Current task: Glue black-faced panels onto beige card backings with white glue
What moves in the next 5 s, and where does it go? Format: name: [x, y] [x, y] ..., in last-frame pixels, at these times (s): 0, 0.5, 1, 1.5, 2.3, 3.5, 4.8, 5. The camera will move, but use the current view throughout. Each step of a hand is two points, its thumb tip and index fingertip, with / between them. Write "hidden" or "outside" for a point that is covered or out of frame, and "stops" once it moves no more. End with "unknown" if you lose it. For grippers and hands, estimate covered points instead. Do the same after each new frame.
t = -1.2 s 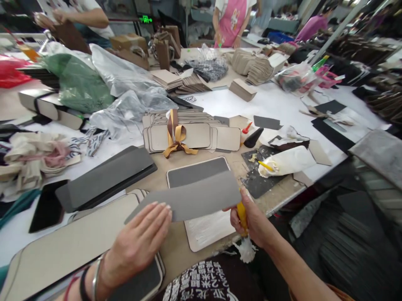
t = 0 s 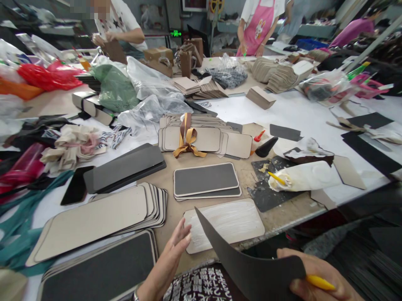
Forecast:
yellow-handled glue brush: [316, 282] [286, 230] [260, 216] [260, 216] [259, 214] [258, 213] [258, 221] [257, 218]
black panel: [248, 263] [233, 239] [222, 224] [224, 223] [221, 225] stops
left hand: [187, 235]/[184, 219] [189, 234]/[184, 247] [190, 226]/[186, 238] [189, 225]/[186, 235] [190, 225]/[187, 236] [182, 225]/[179, 232] [178, 231]/[176, 225] [194, 233]/[191, 217]
right hand: [287, 279]/[287, 280] [268, 226]/[267, 235] [252, 215]/[257, 219] [254, 215]/[256, 220] [254, 213]/[255, 216] [250, 215]/[254, 218] [253, 228]/[255, 225] [251, 222]/[254, 222]

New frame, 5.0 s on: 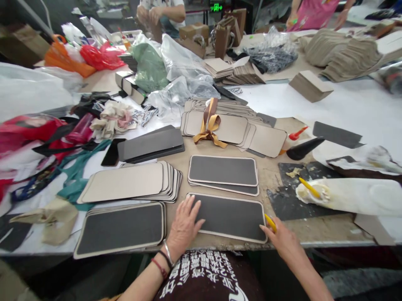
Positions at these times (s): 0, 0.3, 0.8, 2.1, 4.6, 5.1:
yellow-handled glue brush: [271, 224] [261, 219] [277, 222] [193, 206] [293, 232] [381, 216]
black panel: [226, 217] [225, 217] [228, 216] [144, 226] hidden hidden
beige card backing: [226, 218] [226, 218] [226, 218] [142, 227] hidden hidden
left hand: [200, 219]/[200, 203] [213, 230]/[215, 208] [201, 216]/[201, 200] [91, 232]/[97, 230] unknown
right hand: [263, 226]/[267, 227] [252, 223]/[259, 221] [264, 220]/[268, 221] [176, 212]/[183, 216] [284, 217]/[270, 224] [384, 208]/[366, 210]

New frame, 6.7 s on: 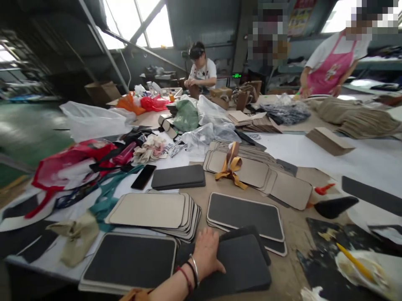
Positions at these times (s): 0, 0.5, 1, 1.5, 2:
yellow-handled glue brush: hidden hidden [210, 226] [194, 210] [188, 208]
stack of black panels: [229, 263] [212, 181] [194, 167] stops
left hand: [226, 280]/[217, 237] [201, 194]/[204, 185] [126, 207]/[120, 201] [133, 208]/[132, 205] unknown

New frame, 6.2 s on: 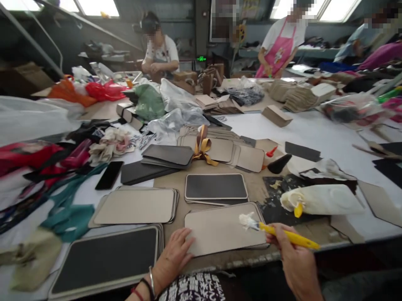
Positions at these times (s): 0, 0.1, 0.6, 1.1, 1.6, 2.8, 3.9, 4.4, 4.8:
yellow-handled glue brush: [278, 232] [246, 231] [202, 226] [264, 221] [263, 250] [203, 228] [272, 226] [263, 220] [266, 242]
left hand: [188, 251]/[195, 240] [187, 255]/[192, 245] [187, 259]/[192, 249] [189, 257]/[193, 250] [189, 257]/[194, 250] [186, 237]/[183, 241] [189, 236]/[182, 242] [189, 238]/[182, 244] [189, 240]/[183, 244]
right hand: [275, 229]/[273, 226] [244, 228]/[244, 226] [202, 222]/[203, 224] [263, 217]/[262, 218] [258, 249]/[254, 244] [202, 224]/[201, 225] [271, 223]/[269, 225] [259, 219]/[254, 217] [260, 242]/[256, 239]

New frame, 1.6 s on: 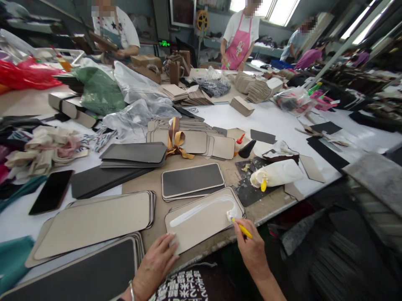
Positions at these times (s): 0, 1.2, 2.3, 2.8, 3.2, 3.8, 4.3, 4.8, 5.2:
yellow-handled glue brush: [240, 226] [185, 222] [246, 203] [239, 200] [242, 218] [196, 230] [191, 221] [193, 231] [241, 216]
left hand: [174, 254]/[179, 246] [169, 235]/[166, 241] [171, 234]/[165, 242] [171, 236]/[165, 244] [172, 238]/[166, 244] [170, 238]/[167, 244] [170, 238]/[165, 244] [169, 236]/[166, 242] [168, 234]/[166, 240]
right hand: [236, 226]/[233, 223] [183, 218]/[183, 220] [244, 201]/[243, 203] [235, 200]/[231, 199] [237, 220]/[234, 218] [197, 228]/[196, 228] [188, 219]/[189, 220] [194, 226]/[195, 228] [238, 213]/[239, 213]

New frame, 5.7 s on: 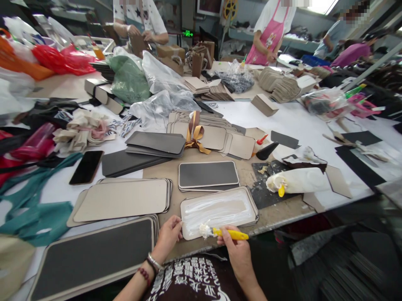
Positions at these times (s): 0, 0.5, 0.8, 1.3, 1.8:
yellow-handled glue brush: [224, 233] [232, 228] [203, 214] [250, 202] [260, 218]
right hand: [224, 229]/[222, 229] [228, 224]/[227, 224] [203, 212]/[202, 213] [248, 198]/[246, 199] [256, 216]/[254, 214]

